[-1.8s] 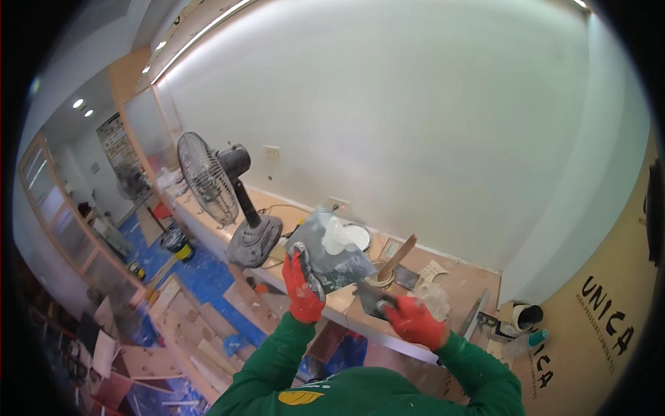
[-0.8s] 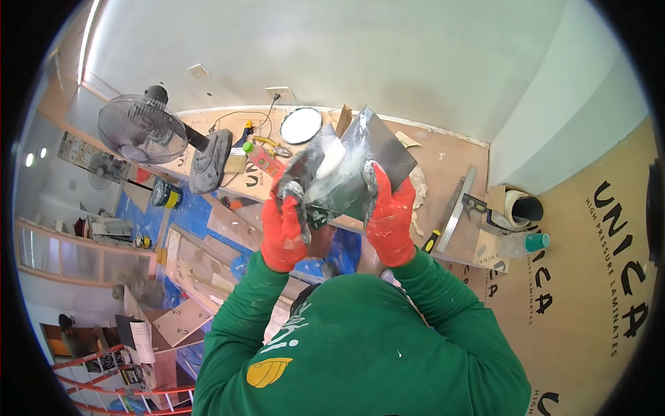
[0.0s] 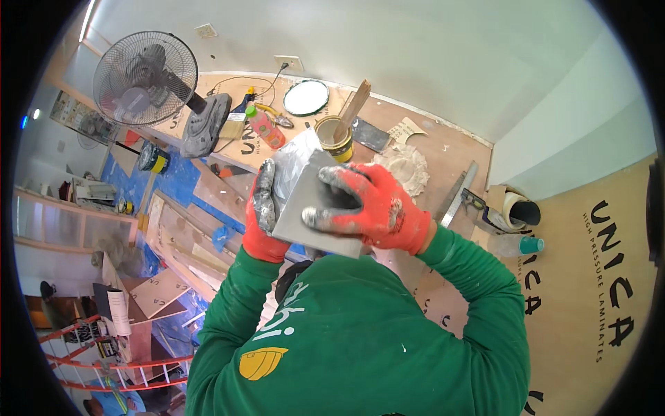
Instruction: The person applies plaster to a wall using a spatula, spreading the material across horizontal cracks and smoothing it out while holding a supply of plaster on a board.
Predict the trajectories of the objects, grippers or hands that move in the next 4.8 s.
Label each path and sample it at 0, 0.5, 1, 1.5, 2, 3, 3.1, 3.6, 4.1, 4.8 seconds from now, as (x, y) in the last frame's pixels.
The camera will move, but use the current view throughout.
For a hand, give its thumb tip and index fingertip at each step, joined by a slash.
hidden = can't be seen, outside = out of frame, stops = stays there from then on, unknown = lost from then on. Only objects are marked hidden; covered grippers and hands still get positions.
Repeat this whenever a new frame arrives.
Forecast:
wide metal plaster scraper: (293, 164) (308, 197) (330, 212) (315, 191) (333, 178) (316, 158) (318, 158) (335, 169) (339, 228) (308, 202)
wide metal plaster scraper: (317, 205) (368, 191) (392, 180) (397, 190) (379, 219) (375, 192) (377, 191) (384, 181) (382, 181) (337, 225)
left hand: (272, 175)/(290, 160) (287, 195)/(305, 182) (321, 232)/(317, 194) (300, 203)/(289, 177) (304, 177)/(312, 161) (323, 200)/(294, 175) (316, 204)/(292, 179) (319, 210)/(318, 187) (319, 219)/(333, 207) (303, 208)/(310, 194)
right hand: (345, 221)/(313, 221) (386, 188)/(380, 176) (388, 179)/(383, 172) (402, 212)/(405, 196) (390, 231)/(393, 228) (382, 213)/(387, 189) (381, 213)/(388, 188) (385, 195)/(392, 183) (380, 192)/(382, 186) (352, 232)/(330, 217)

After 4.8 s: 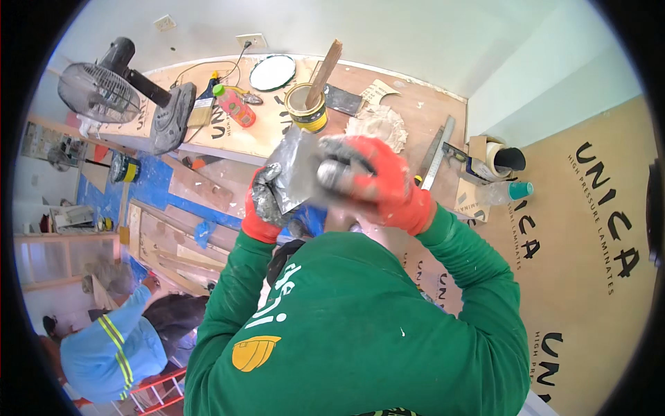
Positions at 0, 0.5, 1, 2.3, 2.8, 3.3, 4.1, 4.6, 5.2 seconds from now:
wide metal plaster scraper: (289, 168) (278, 156) (266, 123) (281, 110) (278, 114) (288, 106) (286, 106) (274, 108) (246, 76)
wide metal plaster scraper: (327, 177) (300, 166) (300, 141) (330, 121) (353, 100) (321, 110) (300, 117) (320, 116) (278, 83)
wooden stirring stick: (323, 74) (323, 74) (323, 74) (327, 86) (352, 59) (326, 58) (315, 68) (333, 70) (318, 59)
left hand: (285, 174)/(290, 160) (291, 191)/(265, 160) (251, 139)/(248, 120) (270, 101)/(289, 91) (264, 117)/(269, 104) (273, 105)/(281, 94) (272, 105)/(282, 95) (264, 116)/(264, 97) (252, 109)/(223, 84)
right hand: (344, 185)/(320, 168) (342, 170)/(303, 163) (313, 161)/(304, 140) (313, 91)/(331, 95) (353, 50)/(358, 56) (320, 55)/(329, 55) (299, 71)/(310, 67) (316, 71)/(328, 74) (289, 83)/(302, 72)

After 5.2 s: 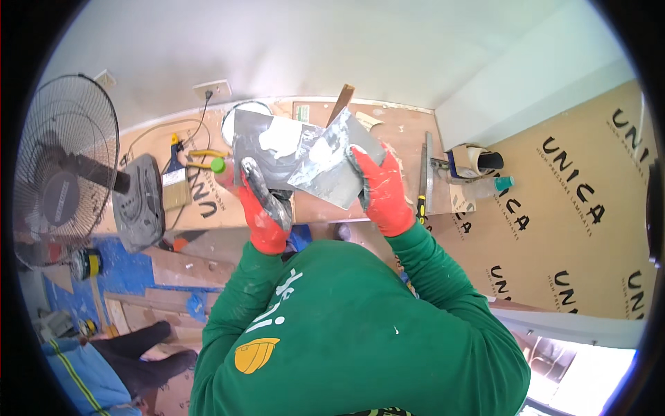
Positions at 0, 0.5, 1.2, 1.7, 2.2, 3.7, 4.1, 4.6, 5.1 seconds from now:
wide metal plaster scraper: (268, 148) (295, 177) (252, 169) (276, 144) (287, 131) (254, 164) (256, 170) (302, 128) (292, 126)
wide metal plaster scraper: (335, 159) (343, 134) (521, 36) (521, 33) (544, 21) outside (510, 16) (530, 23) (521, 13)
left hand: (282, 186)/(245, 164) (271, 192)/(278, 166) (229, 200)/(221, 172) (258, 167)/(243, 137) (270, 154)/(257, 125) (227, 188)/(218, 164) (233, 197)/(219, 174) (288, 155)/(270, 121) (275, 150)/(261, 116)
right hand: (356, 161)/(357, 143) (373, 124)/(358, 115) (522, 38)/(524, 39) (513, 36)/(515, 35) (537, 24)/(541, 27) outside (503, 22)/(511, 18) (517, 22)/(522, 26) (514, 17)/(520, 19)

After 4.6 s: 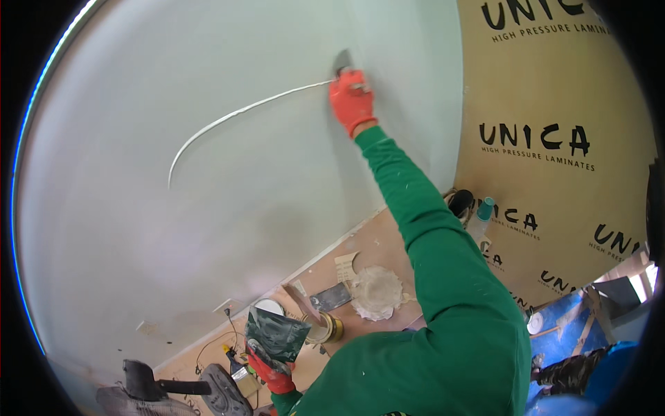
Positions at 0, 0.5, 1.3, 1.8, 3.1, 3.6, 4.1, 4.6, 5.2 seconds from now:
wide metal plaster scraper: (276, 334) (269, 338) (263, 359) (206, 320) (229, 338) (232, 367) (244, 337) (250, 323) (242, 355)
wide metal plaster scraper: (343, 64) (328, 69) (162, 220) (222, 332) (210, 173) (254, 191) (358, 90) (357, 90) (200, 186)
left hand: (282, 353)/(252, 345) (270, 356)/(245, 346) (258, 374)/(237, 368) (230, 322)/(222, 314) (215, 349)/(207, 335) (246, 374)/(208, 371) (253, 347)/(215, 340) (258, 333)/(220, 324) (254, 363)/(215, 360)
right hand: (337, 81)/(343, 75) (327, 82)/(334, 74) (172, 232)/(166, 223) (237, 329)/(202, 330) (220, 193)/(221, 184) (260, 200)/(266, 197) (354, 107)/(359, 98) (354, 101)/(359, 96) (205, 205)/(204, 193)

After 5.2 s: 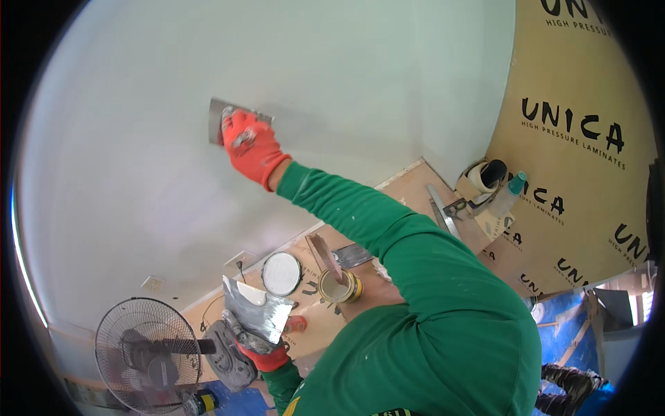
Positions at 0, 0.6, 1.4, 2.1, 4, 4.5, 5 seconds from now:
wide metal plaster scraper: (258, 309) (263, 314) (269, 283) (255, 313) (256, 219) (309, 222) (282, 234)
wide metal plaster scraper: (231, 119) (404, 68) (412, 44) (229, 161) (373, 142) (404, 135) (368, 92)
left hand: (270, 319)/(228, 314) (277, 324)/(236, 322) (284, 294)/(240, 282) (266, 324)/(227, 319) (269, 244)/(223, 246) (298, 253)/(306, 224) (272, 272)/(248, 241)
right hand: (235, 139)/(234, 126) (406, 77)/(409, 67) (408, 56)/(413, 53) (243, 173)/(239, 161) (380, 159)/(378, 142) (414, 153)/(415, 131) (369, 100)/(374, 88)

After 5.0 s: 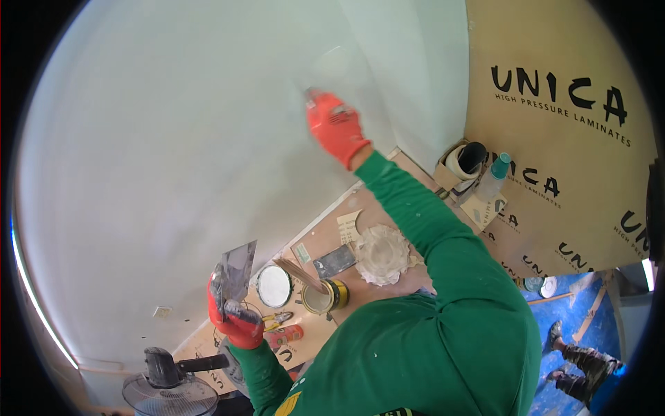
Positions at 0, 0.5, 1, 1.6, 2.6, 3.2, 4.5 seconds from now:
wide metal plaster scraper: (238, 270) (228, 289) (227, 330) (238, 341) (245, 295) (234, 336) (234, 285)
wide metal plaster scraper: (311, 98) (323, 55) (204, 168) (343, 101) (365, 65) (219, 190) (374, 86)
left hand: (232, 308)/(212, 280) (215, 314)/(205, 297) (221, 350)/(209, 340) (245, 362)/(224, 359) (231, 318)/(218, 302) (234, 355)/(216, 348) (250, 293)/(210, 285)
right hand: (313, 106)/(316, 92) (324, 76)/(329, 62) (213, 185)/(210, 171) (339, 113)/(343, 99) (366, 77)/(371, 70) (229, 202)/(226, 190) (377, 99)/(383, 91)

